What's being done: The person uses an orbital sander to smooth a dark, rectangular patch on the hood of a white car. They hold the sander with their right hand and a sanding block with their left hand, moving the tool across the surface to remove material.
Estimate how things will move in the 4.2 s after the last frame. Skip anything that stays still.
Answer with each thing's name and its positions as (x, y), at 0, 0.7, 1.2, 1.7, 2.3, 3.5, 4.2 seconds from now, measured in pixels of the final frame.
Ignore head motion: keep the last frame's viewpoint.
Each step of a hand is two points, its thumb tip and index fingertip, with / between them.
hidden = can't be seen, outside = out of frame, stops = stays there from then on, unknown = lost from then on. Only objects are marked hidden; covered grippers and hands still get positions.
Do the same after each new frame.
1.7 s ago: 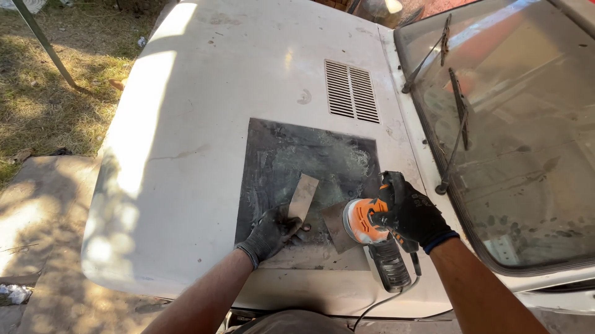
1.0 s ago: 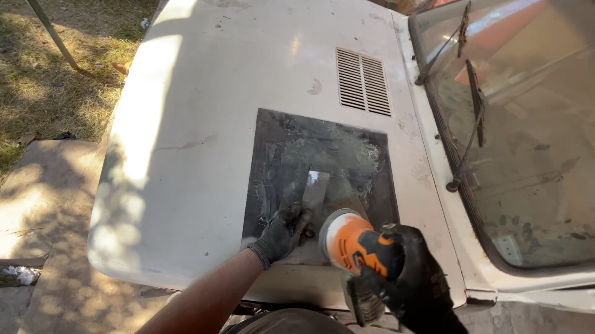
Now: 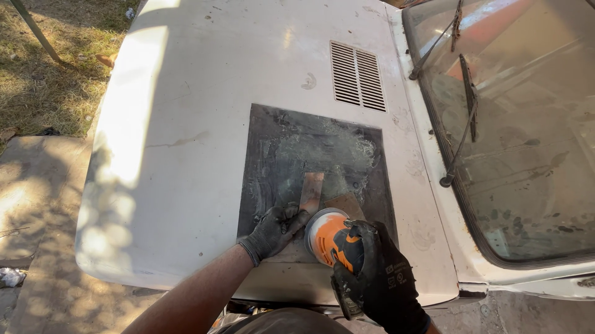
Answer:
orange orbital sander: (339, 243) (340, 246) (341, 239) (348, 235) (347, 233) stops
left hand: (308, 216)/(294, 228) (306, 212)/(297, 228) (306, 214)/(289, 228) (309, 217)/(302, 232) (311, 220)/(303, 236) stops
right hand: (342, 265)/(349, 226) (343, 268)/(356, 225) (348, 264)/(357, 217) (349, 257)/(361, 215) (349, 254)/(367, 212) (352, 249)/(367, 207) (354, 250)/(365, 205)

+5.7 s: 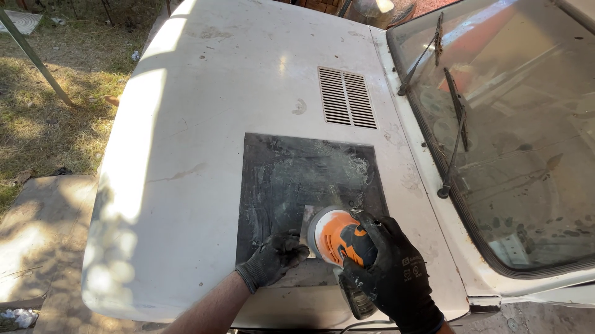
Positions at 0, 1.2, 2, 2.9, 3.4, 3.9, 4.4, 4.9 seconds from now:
left hand: (301, 243)/(305, 253) (304, 248)/(301, 251) (295, 240)/(304, 246) (297, 238)/(305, 235) (301, 241)/(306, 245) (301, 242)/(306, 245) (299, 243)/(303, 246) (307, 252)/(300, 259)

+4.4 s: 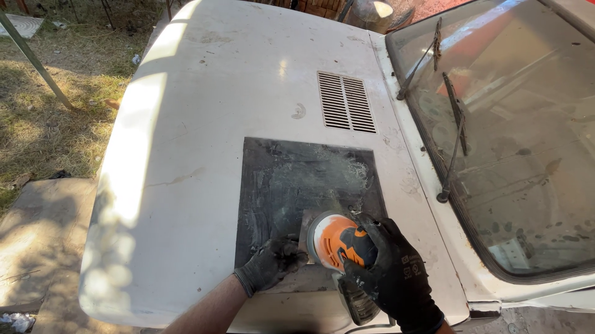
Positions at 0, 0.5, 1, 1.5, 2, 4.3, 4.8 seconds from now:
orange orbital sander: (343, 245) (344, 244) (343, 247) (347, 248) (347, 246) (322, 312) (328, 312)
narrow rectangular metal strip: (307, 235) (306, 239) (307, 235) (309, 233) (309, 233) (318, 211) (318, 211)
left hand: (298, 247)/(302, 250) (307, 256)/(299, 263) (307, 254)/(307, 258) (305, 254)/(299, 260) (306, 252)/(294, 261) (385, 323)/(421, 320) (321, 282)/(357, 289)

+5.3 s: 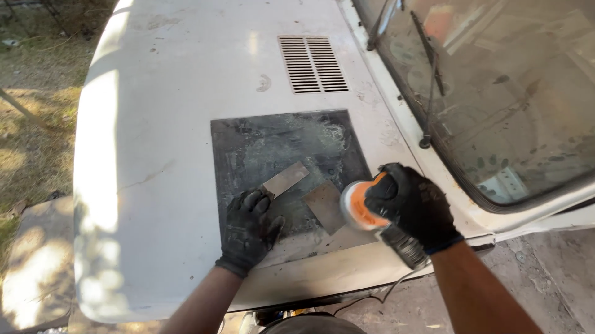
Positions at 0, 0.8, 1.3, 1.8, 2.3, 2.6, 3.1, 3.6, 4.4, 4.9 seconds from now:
orange orbital sander: (374, 204) (366, 188) stops
narrow rectangular metal strip: (284, 181) (282, 181) (283, 186) (286, 255) (285, 239) (285, 229) (290, 191) (260, 181) (290, 188) (272, 140)
left hand: (287, 220)/(272, 197) (284, 200)/(267, 180) (276, 192)/(268, 187) (270, 266)/(273, 245) (270, 247)/(272, 245) (283, 246)/(283, 244) (290, 209)/(285, 203) (266, 194)/(273, 182) (293, 180)/(299, 190) (271, 138)/(268, 134)
right hand: (374, 202)/(383, 179) (365, 177)/(376, 154) (363, 176)/(374, 157) (369, 181)/(372, 157) (367, 180)/(375, 156) (367, 180)/(374, 157) (368, 179)/(374, 158) (368, 177)/(373, 160) stops

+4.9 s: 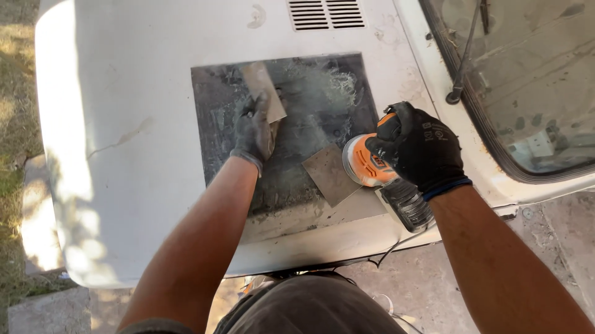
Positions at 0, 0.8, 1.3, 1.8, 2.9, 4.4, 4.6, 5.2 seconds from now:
narrow rectangular metal strip: (265, 93) (264, 131) (275, 181) (287, 193) (287, 196) (283, 184) stops
left hand: (264, 90)/(261, 85) (264, 132)/(264, 126) (283, 191)/(280, 196) (285, 202)/(285, 201) (288, 212)/(292, 212) (284, 205)/(292, 194) (285, 206)/(294, 195) (289, 207)/(297, 196)

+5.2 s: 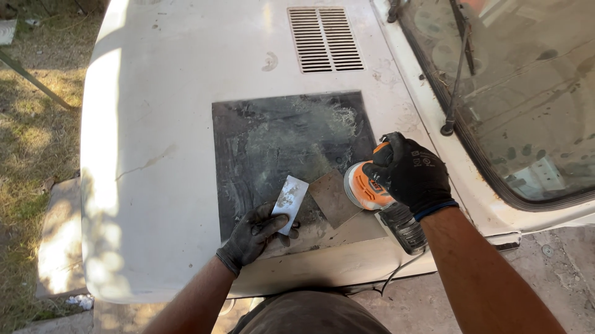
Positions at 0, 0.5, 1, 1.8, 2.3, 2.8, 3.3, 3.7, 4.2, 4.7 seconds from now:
orange orbital sander: (374, 185) (371, 184) (370, 185) (371, 183) (371, 183) (371, 184) (370, 184) (371, 187) (350, 231) (335, 231)
narrow rectangular metal strip: (288, 204) (287, 204) (287, 204) (286, 203) (283, 201) (287, 195) (291, 199) (292, 203) (306, 205) (306, 212)
right hand: (370, 167)/(386, 150) (367, 169)/(386, 150) (365, 167)/(384, 150) (364, 167)/(384, 151) (363, 166)/(384, 152) (364, 167)/(383, 154) (372, 173)/(387, 140) (370, 187)/(381, 143) (351, 239)/(368, 195) (334, 239)/(346, 200)

